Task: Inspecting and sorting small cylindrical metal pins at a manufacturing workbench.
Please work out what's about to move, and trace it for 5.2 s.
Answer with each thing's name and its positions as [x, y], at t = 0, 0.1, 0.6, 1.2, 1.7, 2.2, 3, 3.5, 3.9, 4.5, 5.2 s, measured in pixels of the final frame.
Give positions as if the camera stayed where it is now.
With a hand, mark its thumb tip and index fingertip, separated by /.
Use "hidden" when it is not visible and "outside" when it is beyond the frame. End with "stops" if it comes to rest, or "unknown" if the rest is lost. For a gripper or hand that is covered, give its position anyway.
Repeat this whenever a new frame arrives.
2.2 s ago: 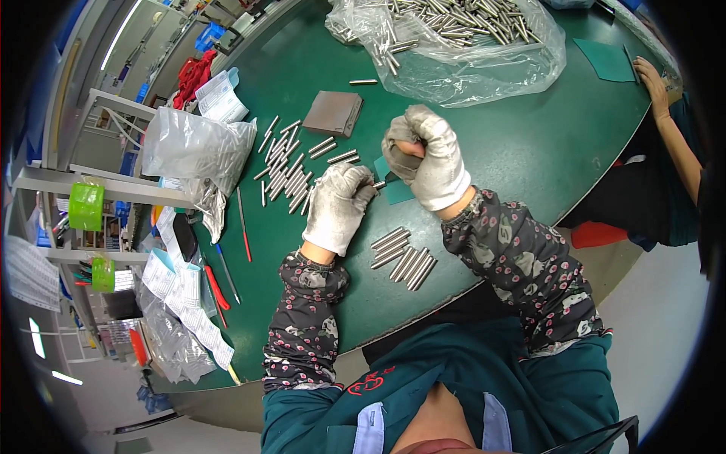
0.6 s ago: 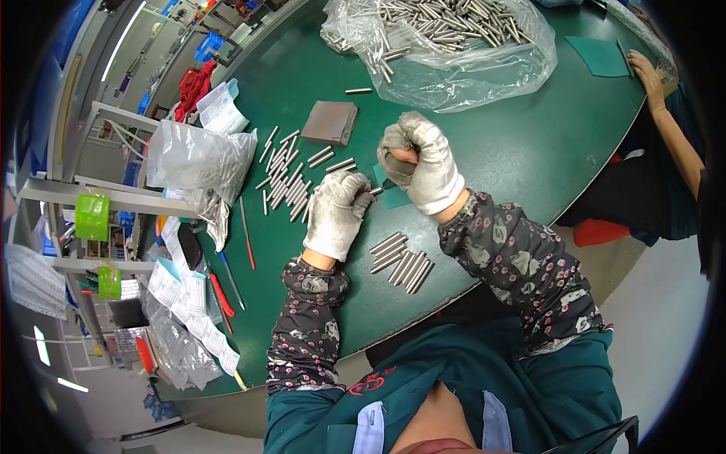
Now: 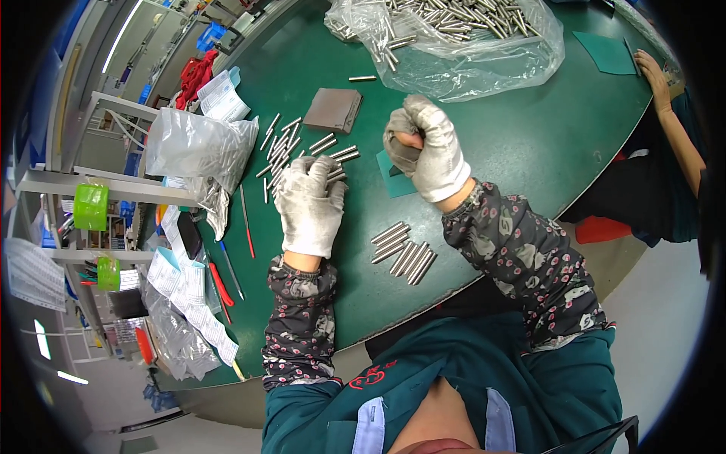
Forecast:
cylindrical metal pin: [387, 233] [387, 233] [388, 225] [379, 186] stops
left hand: [345, 188]/[341, 173] [370, 216]/[366, 200] [385, 228]/[380, 212] [374, 191]/[371, 180] [373, 190]/[370, 181] [376, 190]/[372, 182] stops

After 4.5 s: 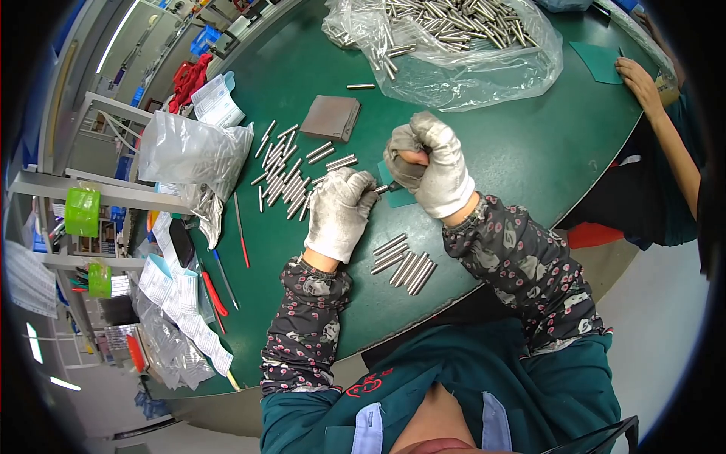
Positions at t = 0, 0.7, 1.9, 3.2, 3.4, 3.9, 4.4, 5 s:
right hand: [419, 108]/[426, 161] [415, 112]/[422, 158] [421, 107]/[425, 156] [420, 109]/[424, 158] [420, 109]/[424, 158] [403, 122]/[412, 162] [422, 108]/[429, 153] [415, 112]/[428, 158]

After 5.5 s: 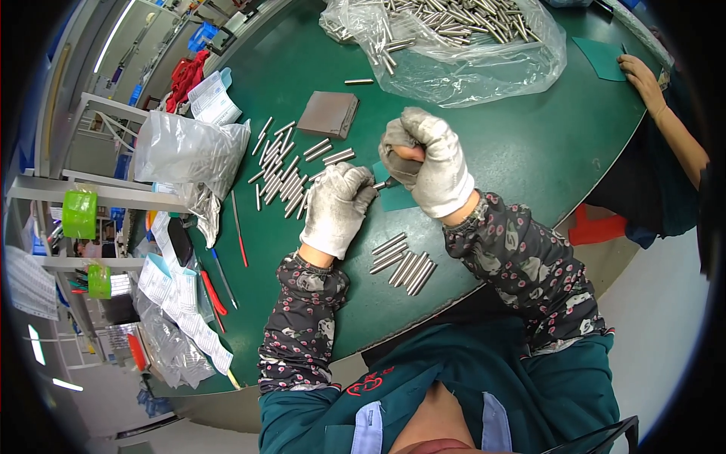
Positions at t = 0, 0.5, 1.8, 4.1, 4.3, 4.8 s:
deburring tool with orange handle: [402, 168] [413, 157] [403, 174] [380, 194] [403, 173] [404, 171]
cylindrical metal pin: [377, 186] [376, 186] [323, 173] stops
cylindrical metal pin: [389, 243] [389, 243] [376, 197] hidden [376, 195] [376, 193]
cylindrical metal pin: [390, 252] [390, 252] [377, 219] hidden hidden hidden
right hand: [408, 110]/[418, 153] [425, 101]/[424, 140] [413, 110]/[422, 160] [375, 150]/[377, 183] [415, 106]/[421, 157] [418, 109]/[424, 157]

